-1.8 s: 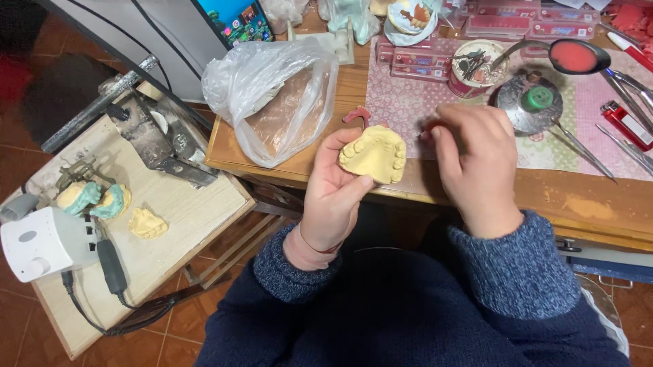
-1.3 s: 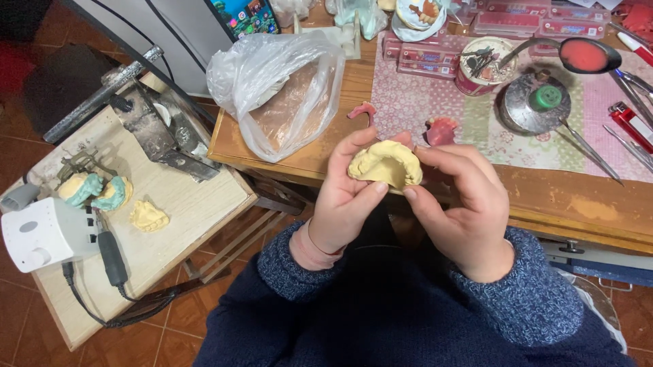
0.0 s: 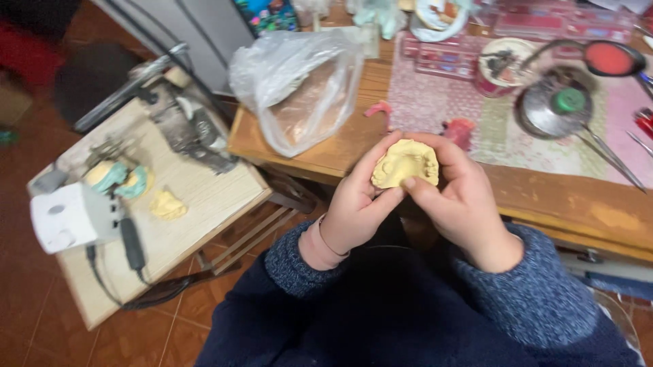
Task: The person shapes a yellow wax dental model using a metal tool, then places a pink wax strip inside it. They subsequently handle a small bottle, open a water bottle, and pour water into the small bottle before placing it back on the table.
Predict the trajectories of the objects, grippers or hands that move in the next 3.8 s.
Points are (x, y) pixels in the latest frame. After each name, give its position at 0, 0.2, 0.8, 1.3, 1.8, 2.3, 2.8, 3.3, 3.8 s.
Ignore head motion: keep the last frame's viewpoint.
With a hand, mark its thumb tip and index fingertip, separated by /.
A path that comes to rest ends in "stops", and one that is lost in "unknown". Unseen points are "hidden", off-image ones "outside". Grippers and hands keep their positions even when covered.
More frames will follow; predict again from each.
rounded yellow dental model: (405, 165) (382, 169) (309, 85) (307, 82) (304, 78) stops
wide yellow dental model with gapped teeth: (167, 206) (167, 206) (167, 206) (167, 206) (167, 206) (293, 185) (434, 166) (458, 185) (454, 153)
left hand: (404, 190)/(399, 133) (382, 195)/(375, 139) (290, 116)/(275, 79) (303, 135)/(271, 97) (181, 201)/(141, 167) (316, 213)/(257, 144) (412, 192)/(392, 127) (456, 216)/(452, 158) (465, 191)/(458, 121)
right hand: (408, 180)/(406, 141) (397, 186)/(390, 156) (324, 107)/(326, 76) (318, 65)/(306, 54) (292, 227)/(297, 209) (313, 227)/(301, 191) (461, 187)/(485, 135) (489, 199)/(503, 150) outside

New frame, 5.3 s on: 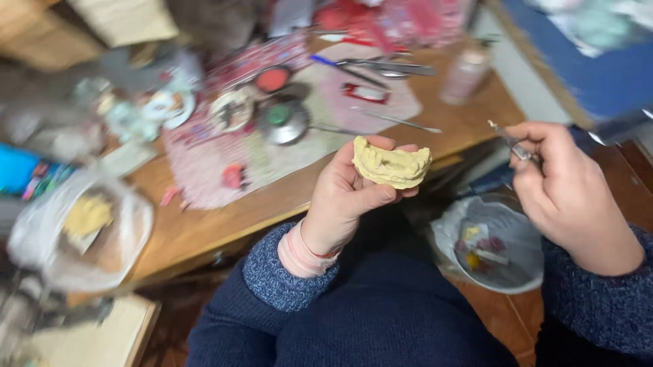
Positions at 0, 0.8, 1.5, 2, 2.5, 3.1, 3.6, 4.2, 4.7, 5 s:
wide yellow dental model with gapped teeth: (392, 165) (626, 196) (616, 191) (621, 202) (632, 215) (627, 212) (626, 203) (626, 219) (622, 218) (619, 217)
flat-handled metal carving tool: (517, 149) outside outside outside outside outside outside outside outside outside
left hand: (392, 189)/(390, 142) (613, 227)/(613, 182) (607, 217)/(602, 178) (606, 233)/(611, 179) (611, 243)/(629, 195) (612, 243)/(625, 195) (610, 237)/(620, 184) (608, 251)/(625, 197) (603, 250)/(621, 196) (601, 249)/(619, 197)
right hand: (526, 162)/(526, 135) (610, 244)/outside (612, 229)/outside (617, 251)/outside (615, 267)/outside (606, 263)/outside (620, 263)/outside (615, 258)/outside (602, 261)/outside (599, 257)/outside

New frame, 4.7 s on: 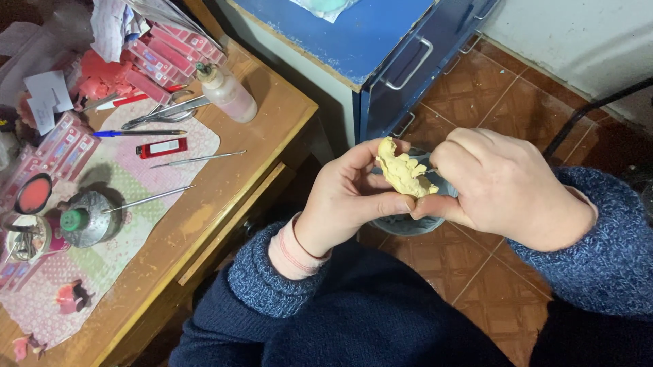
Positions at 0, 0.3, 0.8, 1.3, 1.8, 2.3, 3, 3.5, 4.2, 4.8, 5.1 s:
wide yellow dental model with gapped teeth: (404, 170) (402, 170) (398, 169) (391, 164) (388, 166) (393, 178) (377, 175) (376, 180) (372, 174) (369, 171) (366, 170)
flat-handled metal carving tool: (431, 170) (426, 170) (420, 171) (424, 191) hidden hidden (450, 209) (408, 176) (400, 172) stops
left hand: (405, 205)/(405, 145) (404, 204)/(405, 145) (399, 202)/(397, 145) (398, 199)/(393, 136) (381, 199)/(383, 136) (378, 206)/(389, 158) (372, 198)/(381, 141) (384, 188)/(370, 151) (376, 182)/(365, 147) (374, 178)/(360, 146) (371, 178)/(358, 143)
right hand: (410, 214)/(448, 169) (411, 209)/(444, 168) (402, 208)/(436, 169) (421, 212)/(445, 181) (443, 169)/(487, 173) (482, 156)/(487, 147) (402, 198)/(412, 184) (376, 207)/(421, 182) (383, 200)/(422, 183) (381, 192)/(413, 188) (382, 191)/(419, 180)

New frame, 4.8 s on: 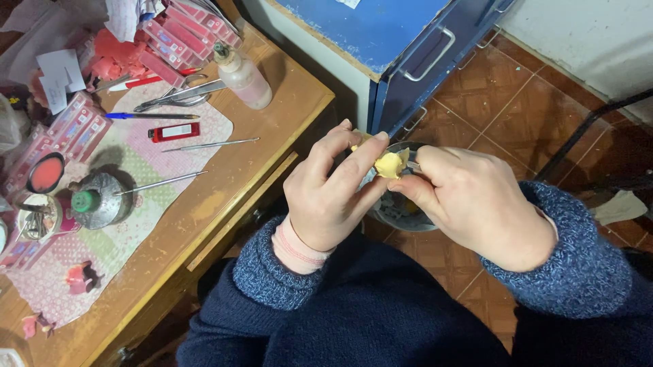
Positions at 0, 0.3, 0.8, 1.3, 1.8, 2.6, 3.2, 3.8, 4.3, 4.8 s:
wide yellow dental model with gapped teeth: (389, 162) (385, 161) (394, 163) (402, 184) (392, 178) (386, 165) (383, 164) (384, 165) (380, 166) (378, 161)
flat-handled metal carving tool: (413, 165) (419, 163) (496, 155) (513, 130) (515, 126) (511, 200) (470, 252) (462, 251) (457, 257) (467, 266)
left hand: (393, 170)/(383, 135) (389, 170)/(379, 132) (388, 197)/(381, 119) (380, 207)/(381, 135) (379, 202)/(375, 140) (382, 202)/(366, 147) (374, 197)/(364, 143) (372, 200)/(367, 144) (378, 199)/(363, 143) (375, 193)/(359, 135)
right hand: (397, 185)/(431, 182) (399, 184)/(438, 174) (465, 154)/(500, 172) (521, 141)/(506, 105) (511, 141)/(529, 139) (527, 231)/(516, 157) (413, 224)/(440, 219) (410, 223)/(429, 217) (411, 216)/(420, 215) (415, 209)/(413, 199)

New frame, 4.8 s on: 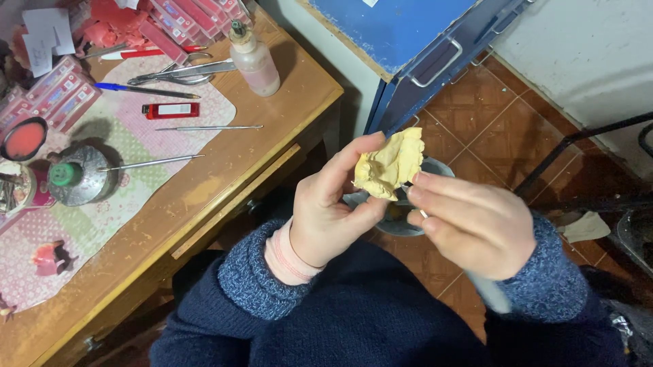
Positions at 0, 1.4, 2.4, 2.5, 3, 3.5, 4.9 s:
wide yellow dental model with gapped teeth: (390, 163) (425, 162) (400, 170) (397, 172) (401, 179) (398, 179) (434, 158)
flat-handled metal carving tool: (469, 273) (512, 204) (527, 264) (486, 273) (465, 268) (459, 265) (483, 234)
left hand: (383, 195)/(375, 136) (396, 189)/(430, 154) (394, 207)/(389, 146) (395, 208)/(383, 152) (397, 209)/(381, 168) (389, 214)/(383, 165) (417, 190)/(438, 171)
right hand: (420, 215)/(422, 204) (442, 189)/(461, 185) (478, 230)/(501, 221) (439, 247)/(472, 238) (414, 246)/(456, 242) (413, 238)/(441, 235) (435, 213)/(460, 208)

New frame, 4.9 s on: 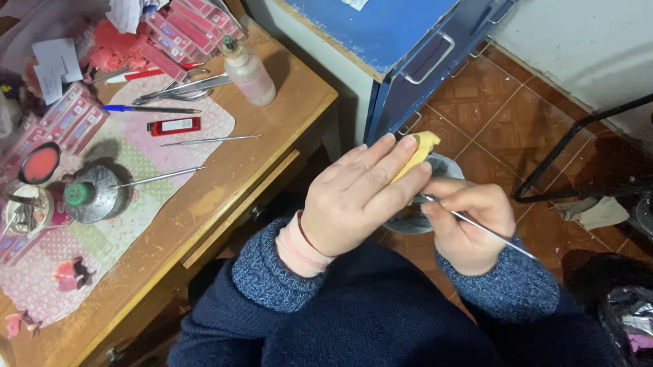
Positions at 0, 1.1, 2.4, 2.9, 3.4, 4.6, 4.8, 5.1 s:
wide yellow dental model with gapped teeth: (417, 151) (138, 242) outside outside outside outside outside outside
flat-handled metal carving tool: (476, 224) (322, 150) hidden hidden hidden hidden hidden hidden
curved pink wax strip: (17, 321) (17, 321) (10, 335) (16, 343) outside (5, 356) (15, 363) (16, 366)
left hand: (404, 183)/(421, 164) (160, 271)/(117, 218) outside outside (28, 363)/outside outside outside outside
right hand: (428, 206)/(452, 199) (320, 157)/(318, 144) outside outside outside outside outside outside

